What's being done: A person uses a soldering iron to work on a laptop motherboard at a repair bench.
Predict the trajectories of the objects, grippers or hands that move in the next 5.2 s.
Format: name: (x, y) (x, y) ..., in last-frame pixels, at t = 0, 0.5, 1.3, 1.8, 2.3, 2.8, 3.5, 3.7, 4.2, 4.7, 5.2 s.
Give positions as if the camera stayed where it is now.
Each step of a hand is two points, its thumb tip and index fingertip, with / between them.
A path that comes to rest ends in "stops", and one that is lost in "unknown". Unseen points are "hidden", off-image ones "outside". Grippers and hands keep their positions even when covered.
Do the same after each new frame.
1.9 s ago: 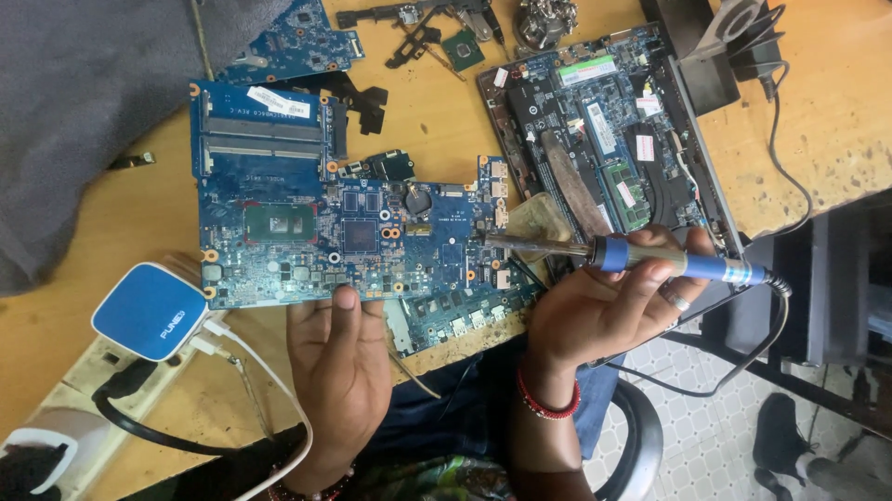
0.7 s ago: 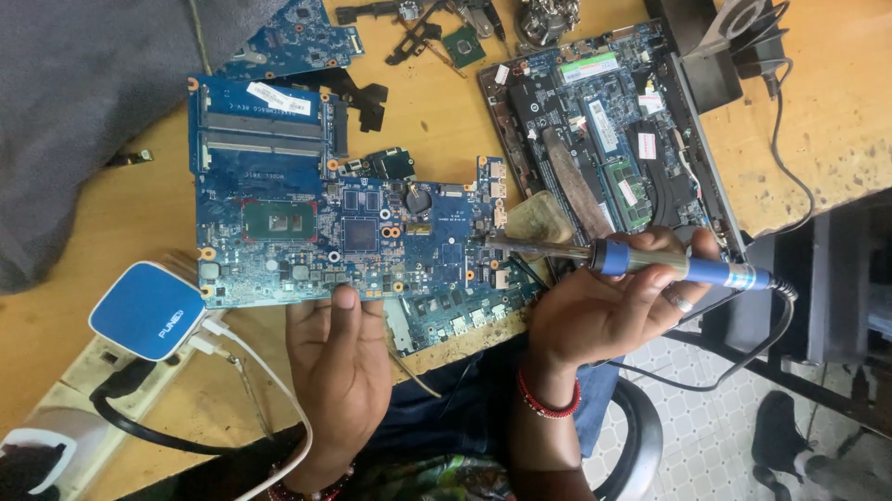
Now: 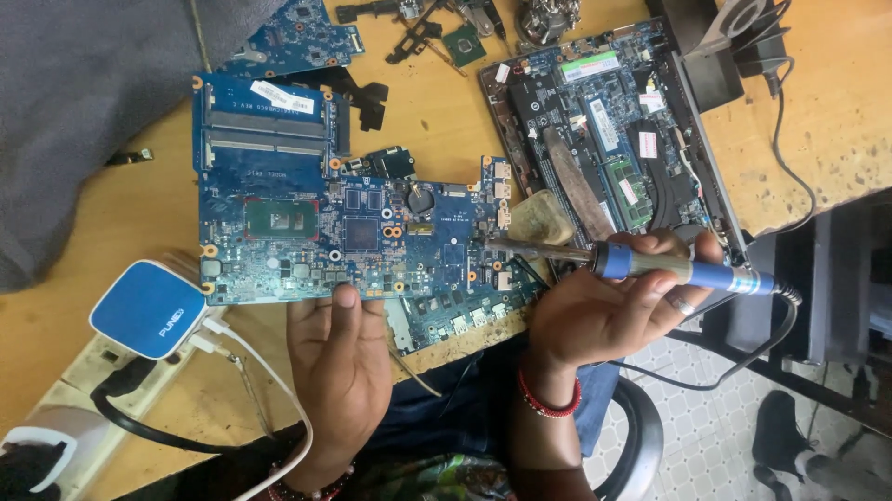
right hand: (670, 278)/(709, 248) (661, 275)/(705, 246) (667, 277)/(704, 246) (666, 279)/(706, 247) (666, 277)/(705, 248) (671, 275)/(706, 246) (676, 281)/(711, 254) (676, 279)/(712, 254) (677, 287)/(723, 259) (673, 279)/(709, 252) (673, 275)/(706, 249)

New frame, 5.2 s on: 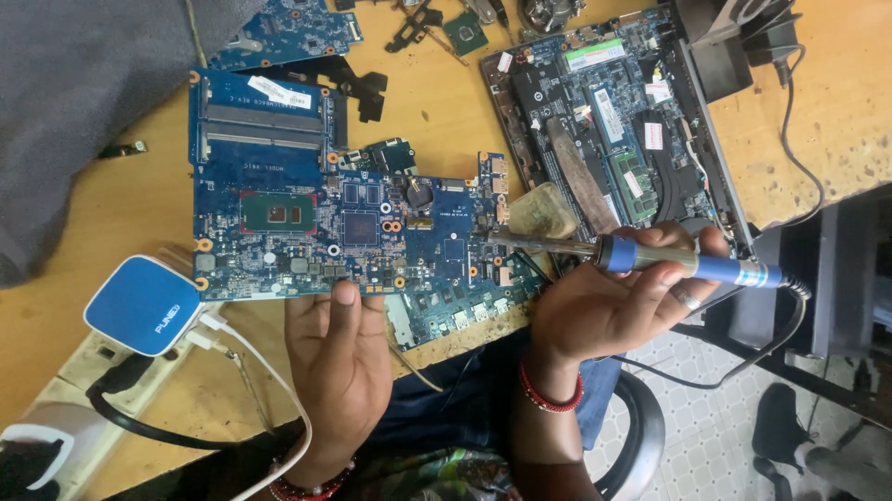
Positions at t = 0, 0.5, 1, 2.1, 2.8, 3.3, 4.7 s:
left hand: (345, 298)/(333, 302) (345, 298)/(331, 316) (344, 297)/(332, 310) (344, 298)/(329, 314) (344, 296)/(329, 284) (345, 295)/(331, 285) (344, 296)/(330, 298)

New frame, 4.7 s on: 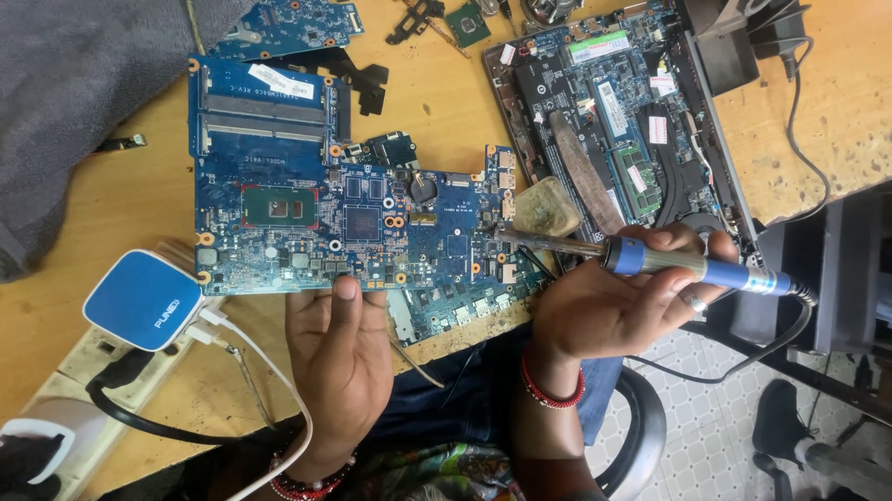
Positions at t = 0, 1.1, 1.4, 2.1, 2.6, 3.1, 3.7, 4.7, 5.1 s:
blue laptop motherboard: (343, 209) (345, 216) (348, 230) (352, 232) (352, 233) (352, 234) (325, 226) (386, 237) (395, 217)
blue-handled soldering iron: (636, 257) (646, 247) (659, 242) (645, 243) (643, 252) (642, 251) (637, 232) (634, 237) (631, 236)
left hand: (345, 293)/(331, 295) (367, 295)/(351, 356) (387, 306)/(341, 363) (390, 310)/(340, 366) (389, 309)/(344, 362) (391, 311)/(346, 366) (379, 316)/(364, 367) (430, 392)/(404, 261) (406, 340)/(419, 346)
right hand: (687, 276)/(723, 248) (687, 285)/(713, 263) (684, 288)/(699, 280) (708, 281)/(674, 261) (716, 275)/(670, 259) (712, 278)/(654, 270) (671, 293)/(675, 263) (671, 299)/(669, 272) (671, 296)/(662, 275)

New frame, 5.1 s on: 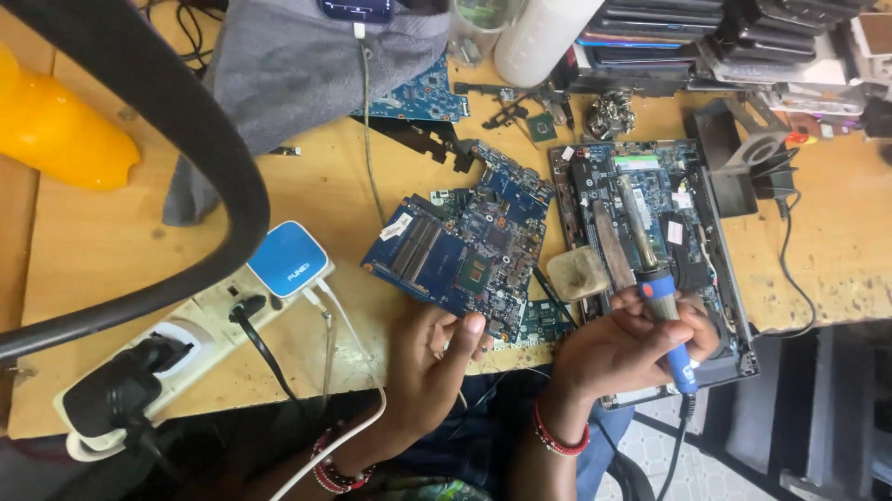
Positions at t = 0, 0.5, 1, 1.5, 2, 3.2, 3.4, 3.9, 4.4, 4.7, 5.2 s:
blue-handled soldering iron: (656, 287) (650, 279) (665, 280) (696, 305) (732, 290) (743, 276) (693, 310) (647, 327) (651, 319) (651, 328) (624, 353)
flat metal file: (613, 250) (613, 250) (613, 250) (613, 250) (613, 250) (635, 255) (568, 268) (469, 273) (479, 276) (486, 277) (487, 271)
left hand: (479, 320)/(479, 335) (459, 364)/(448, 330) (429, 380)/(412, 294) (495, 418)/(492, 362) (532, 400)/(552, 379) (537, 385)/(544, 333) (539, 362)/(537, 287) (468, 317)/(489, 315) (472, 317)/(472, 344) (480, 320)/(484, 334) (477, 314)/(478, 336)
right hand: (684, 335)/(677, 322) (673, 318)/(673, 306) (683, 323)/(681, 307) (712, 352)/(712, 336) (717, 326)/(748, 312) (649, 303)/(680, 284) (591, 324)/(647, 332) (654, 388)/(661, 357) (695, 337)/(670, 312) (693, 364)/(675, 347) (629, 394)/(631, 383)

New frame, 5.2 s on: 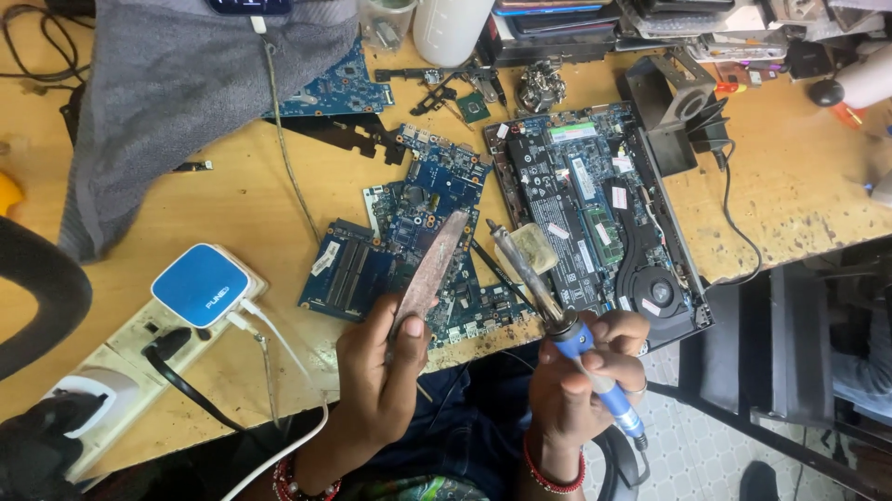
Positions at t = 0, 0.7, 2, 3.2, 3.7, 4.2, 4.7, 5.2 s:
blue-handled soldering iron: (573, 340) (537, 347) (530, 350) stops
left hand: (418, 323)/(426, 344) (405, 321)/(431, 335) (405, 320)/(434, 327) (401, 325)/(412, 357) (401, 325)/(404, 362) stops
right hand: (581, 382)/(584, 369) (551, 372)/(568, 363) (542, 373)/(559, 368) (541, 382)/(559, 376) (538, 383)/(559, 380) (544, 378)/(563, 374) stops

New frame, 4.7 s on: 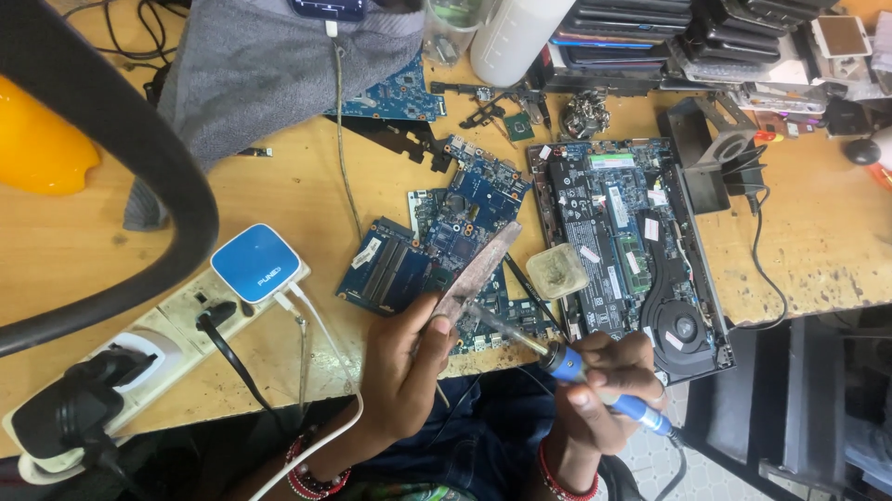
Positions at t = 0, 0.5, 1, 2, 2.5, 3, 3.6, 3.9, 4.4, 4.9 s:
left hand: (444, 320)/(443, 357) (443, 322)/(440, 358) (440, 321)/(442, 354) (439, 318)/(439, 353) (439, 318)/(433, 355) (438, 316)/(435, 353) (439, 318)/(448, 338) (439, 316)/(467, 324) (441, 318)/(446, 348) (440, 317)/(461, 332)

